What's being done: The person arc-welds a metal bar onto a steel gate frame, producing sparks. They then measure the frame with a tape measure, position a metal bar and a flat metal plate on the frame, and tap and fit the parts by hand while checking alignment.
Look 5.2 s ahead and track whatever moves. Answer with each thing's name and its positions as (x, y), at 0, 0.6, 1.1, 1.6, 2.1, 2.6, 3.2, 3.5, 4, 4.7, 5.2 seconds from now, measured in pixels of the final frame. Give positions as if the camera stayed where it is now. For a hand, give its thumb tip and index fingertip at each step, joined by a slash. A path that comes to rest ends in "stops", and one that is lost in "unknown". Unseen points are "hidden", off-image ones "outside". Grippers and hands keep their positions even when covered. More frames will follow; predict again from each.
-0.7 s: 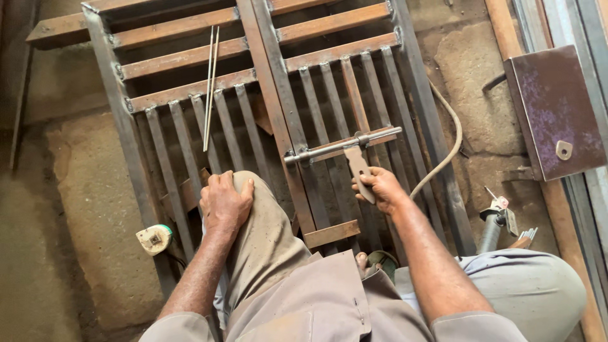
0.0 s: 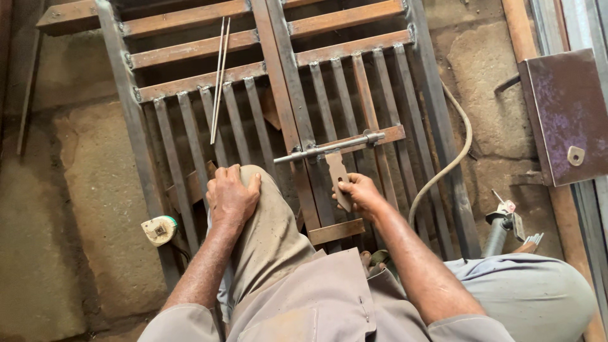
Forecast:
short flat metal plate: (336, 232) (336, 232) (336, 232) (336, 232) (336, 232) (336, 232) (336, 232) (332, 234) (368, 205) (353, 184) (349, 185)
left hand: (258, 177)/(238, 167) (275, 179)/(264, 171) (325, 188)/(324, 178) (325, 189)/(328, 182) (327, 185)/(327, 181) (328, 184)/(330, 185) (329, 181)/(330, 178) (329, 181)/(328, 179) (327, 181)/(328, 178) (323, 184)/(328, 178) (322, 184)/(326, 177)
right hand: (338, 181)/(336, 179) (342, 186)/(338, 183) (343, 191)/(337, 183) (344, 194)/(338, 184) (342, 191)/(337, 181) (340, 190)/(337, 179) (350, 211)/(349, 201) (352, 238)/(345, 226) (382, 217)/(380, 198) (369, 191)/(363, 174) (362, 192)/(356, 175)

